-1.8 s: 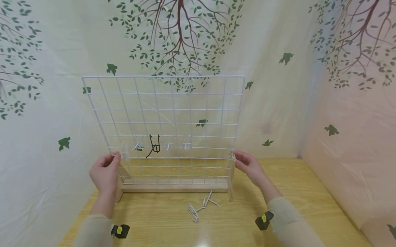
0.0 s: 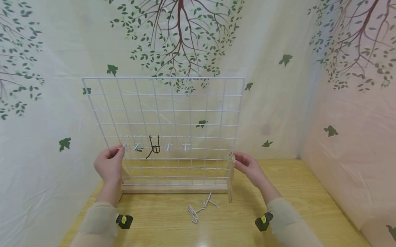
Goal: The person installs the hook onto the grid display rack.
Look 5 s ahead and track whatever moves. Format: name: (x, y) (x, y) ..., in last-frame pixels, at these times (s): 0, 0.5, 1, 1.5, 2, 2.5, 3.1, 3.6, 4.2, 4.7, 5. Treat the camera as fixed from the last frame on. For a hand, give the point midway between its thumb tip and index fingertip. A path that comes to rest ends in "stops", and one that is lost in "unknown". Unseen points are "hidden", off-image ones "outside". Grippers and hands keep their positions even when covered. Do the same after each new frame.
left hand: (124, 146) (124, 147) (128, 156) (144, 167) (162, 176) (176, 187) (186, 200) (189, 207) (191, 211) (188, 206) (191, 207)

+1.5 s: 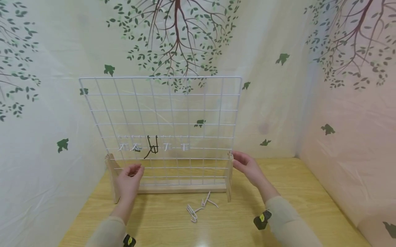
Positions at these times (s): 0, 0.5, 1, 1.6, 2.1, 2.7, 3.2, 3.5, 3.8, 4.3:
left hand: (142, 167) (160, 176) (174, 186) (185, 199) (187, 206) (189, 210) (187, 205) (190, 206) (189, 208) (183, 208)

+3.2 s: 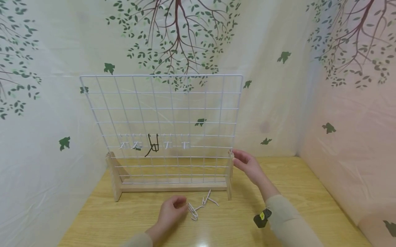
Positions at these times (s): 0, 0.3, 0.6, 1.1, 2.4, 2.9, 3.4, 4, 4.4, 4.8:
white metal hook: (194, 211) (194, 211) (194, 212) (189, 209) (185, 210) stops

